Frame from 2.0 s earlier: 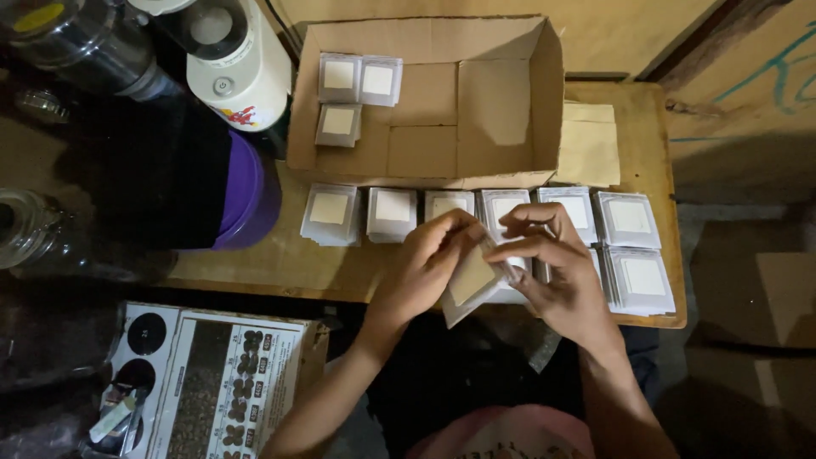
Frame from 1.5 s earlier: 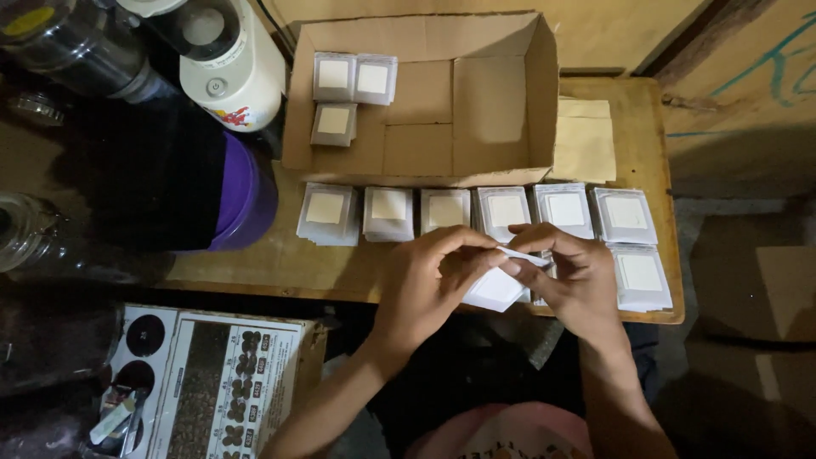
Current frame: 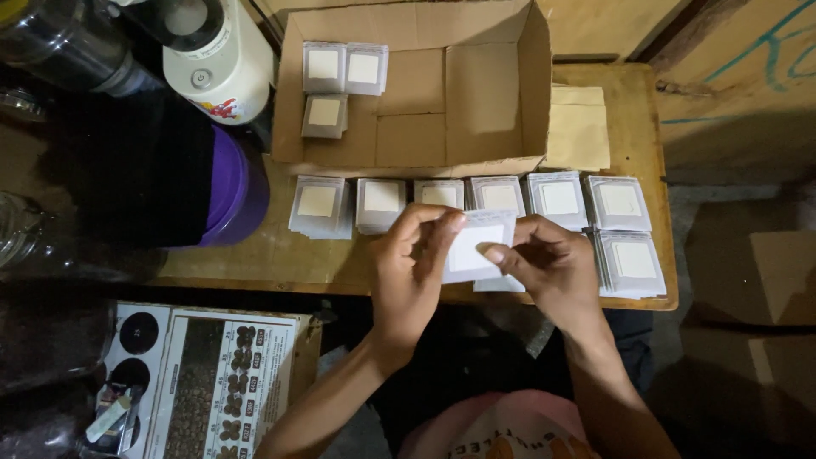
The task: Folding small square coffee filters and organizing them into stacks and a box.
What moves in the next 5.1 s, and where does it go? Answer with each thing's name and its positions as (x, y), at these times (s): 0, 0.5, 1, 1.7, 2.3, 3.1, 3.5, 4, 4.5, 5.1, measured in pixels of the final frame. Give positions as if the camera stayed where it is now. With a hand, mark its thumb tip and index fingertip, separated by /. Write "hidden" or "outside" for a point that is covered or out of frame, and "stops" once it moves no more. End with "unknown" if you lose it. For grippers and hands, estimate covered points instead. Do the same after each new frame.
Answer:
white square coffee filter: (477, 246) (469, 239) (478, 241) (523, 242) (518, 232) (521, 247) (492, 236) (522, 244) (514, 241) (543, 248)
left hand: (457, 213)/(462, 220) (441, 212)/(448, 214) (457, 216)/(458, 214) (507, 267)/(495, 260) (494, 252)/(482, 257) (496, 245)/(486, 251) (459, 222)/(464, 225) (490, 240)/(491, 223) (497, 239)/(487, 242) (539, 282)/(522, 255)
right hand: (484, 251)/(494, 249) (462, 273)/(462, 273) (500, 258)/(497, 238) (537, 226)/(544, 227) (515, 238)/(523, 228) (501, 251)/(514, 245) (548, 235)/(530, 220) (518, 244)/(540, 231) (517, 255)/(531, 230) (529, 286)/(547, 253)

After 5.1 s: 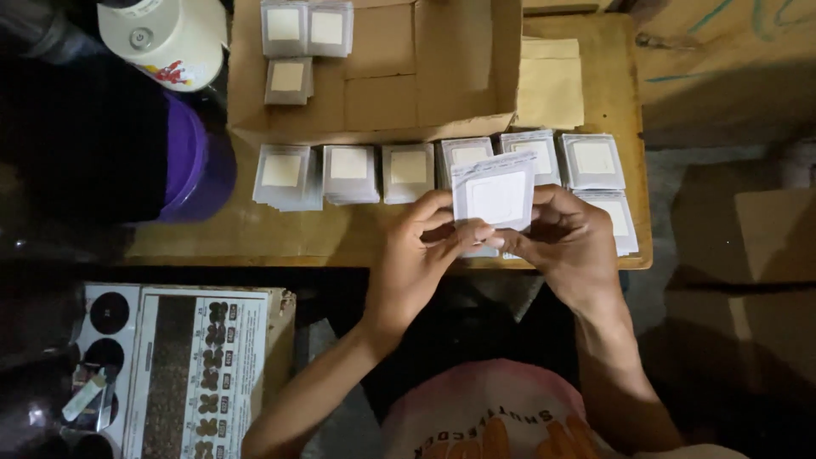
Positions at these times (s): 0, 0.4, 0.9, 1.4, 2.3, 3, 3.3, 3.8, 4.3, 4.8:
white square coffee filter: (495, 196) (520, 178) (494, 216) (522, 260) (488, 265) (473, 227) (475, 222) (474, 222) (467, 230) (467, 230)
left hand: (488, 231)/(473, 205) (498, 216)/(487, 186) (498, 234)/(463, 203) (525, 274)/(507, 251) (473, 275)/(465, 259) (465, 237)/(452, 218) (470, 230)/(457, 214) (469, 223)/(457, 212) (447, 232)/(438, 218) (336, 134)/(324, 119)
right hand: (483, 238)/(501, 203) (538, 212)/(536, 190) (523, 236)/(505, 233) (511, 250)/(521, 240) (541, 226)/(524, 227) (481, 300)/(490, 246) (476, 300)/(483, 245) (470, 304)/(480, 249) (467, 290)/(469, 269) (541, 218)/(546, 236)

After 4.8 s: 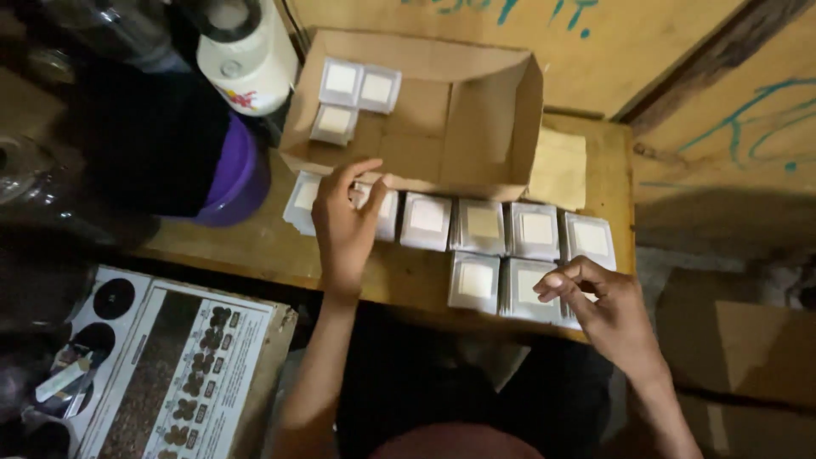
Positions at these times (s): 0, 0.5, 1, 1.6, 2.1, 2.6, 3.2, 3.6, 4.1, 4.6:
white square coffee filter: (377, 88) (377, 88) (377, 88) (377, 90) (391, 82) (448, 161) (453, 243) (466, 275) (474, 281) (477, 297)
left hand: (386, 177)/(379, 164) (339, 109)/(335, 103) (321, 104)/(312, 101) (319, 118)/(317, 113) (304, 113)/(303, 118) (345, 128)/(347, 122) (428, 219)/(432, 226) (454, 259)/(457, 253) (452, 259)/(455, 267) (465, 277)/(467, 282)
right hand: (546, 276)/(548, 292) (463, 179)/(459, 174) (391, 106)/(400, 100) (362, 100)/(393, 91) (376, 87)/(385, 82) (425, 195)/(432, 165) (462, 245)/(466, 234) (461, 263)/(466, 249) (508, 254)/(491, 266) (498, 278)/(494, 281)

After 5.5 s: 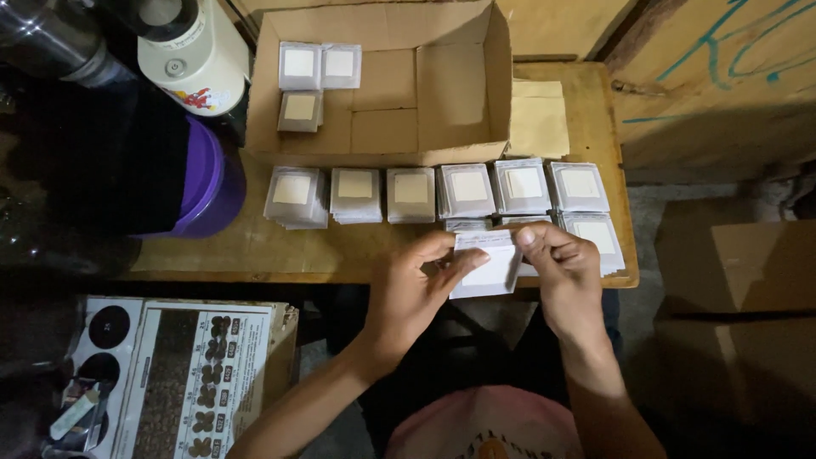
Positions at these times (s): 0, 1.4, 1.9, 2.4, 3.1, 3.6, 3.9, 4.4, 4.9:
white square coffee filter: (485, 264) (454, 224) (500, 208) (494, 226) (472, 229) (465, 229) (474, 244) (459, 231) (504, 227)
left hand: (489, 253)/(471, 260) (449, 216)/(437, 225) (489, 254)/(480, 252) (473, 230)/(466, 206) (460, 223)/(453, 215) (451, 228)/(436, 234) (470, 234)/(458, 231) (450, 222)/(428, 193) (503, 268)/(484, 220)
right hand: (520, 230)/(512, 250) (473, 261)/(468, 239) (504, 212)/(512, 213) (503, 235)/(498, 212) (466, 253)/(478, 226) (453, 256)/(454, 255) (504, 232)/(499, 252) (484, 267)/(486, 265) (518, 226)/(529, 227)

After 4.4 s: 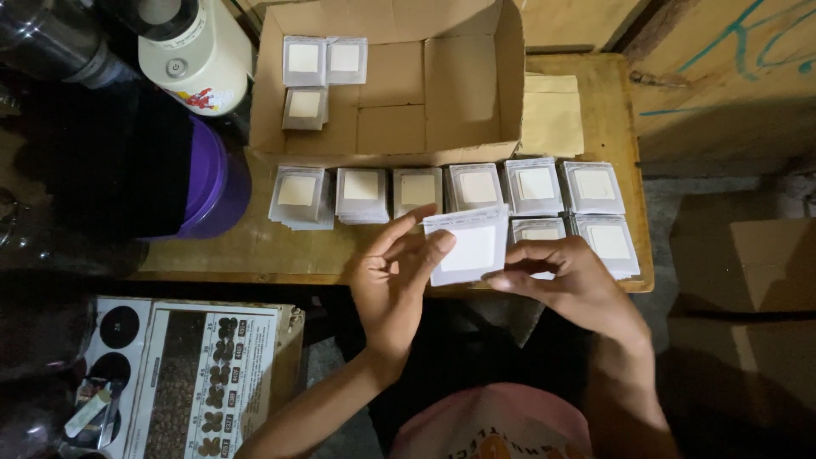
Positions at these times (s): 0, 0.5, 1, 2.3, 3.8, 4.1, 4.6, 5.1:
white square coffee filter: (467, 246) (512, 241) (508, 252) (494, 241) (485, 239) (482, 244) stops
left hand: (457, 239)/(435, 206) (513, 285)/(493, 232) (491, 250)/(480, 289) (495, 255)/(469, 228) (473, 243)/(452, 207) (470, 249)/(456, 215) (472, 245)/(457, 223) (476, 247)/(463, 234)
right hand: (493, 283)/(495, 280) (529, 239)/(540, 240) (530, 246)/(543, 253) (507, 278)/(516, 246) (505, 255)/(522, 231) (516, 265)/(513, 246) (498, 283)/(499, 259) (488, 297)/(486, 275)

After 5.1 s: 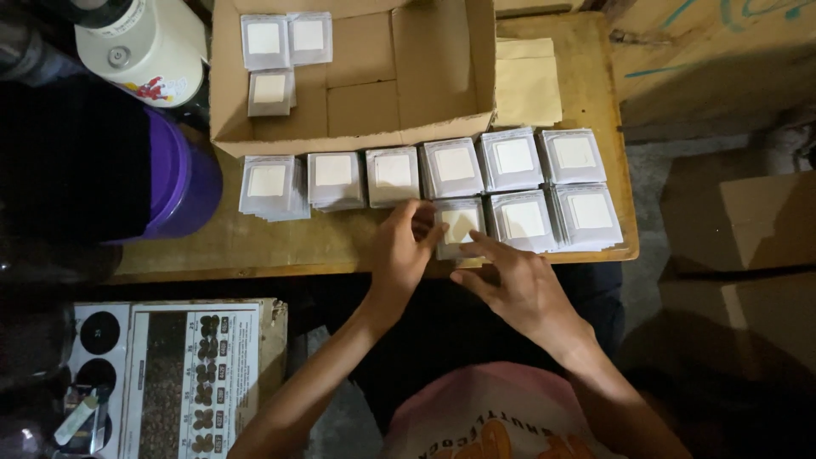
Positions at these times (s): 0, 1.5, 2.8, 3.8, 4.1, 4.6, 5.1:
white square coffee filter: (309, 36) (309, 36) (305, 30) (352, 128) (383, 192) (398, 224) (404, 238)
left hand: (449, 225)/(435, 213) (247, 86)/(250, 69) (240, 86)/(235, 82) (310, 142)/(290, 126) (353, 180)/(341, 166) (370, 200)/(372, 206) (376, 214)/(385, 225)
right hand: (459, 277)/(457, 254) (356, 71)/(363, 68) (248, 29)/(285, 16) (338, 152)/(335, 129) (376, 179)/(379, 172) (404, 197)/(402, 201) (427, 194)/(413, 200)

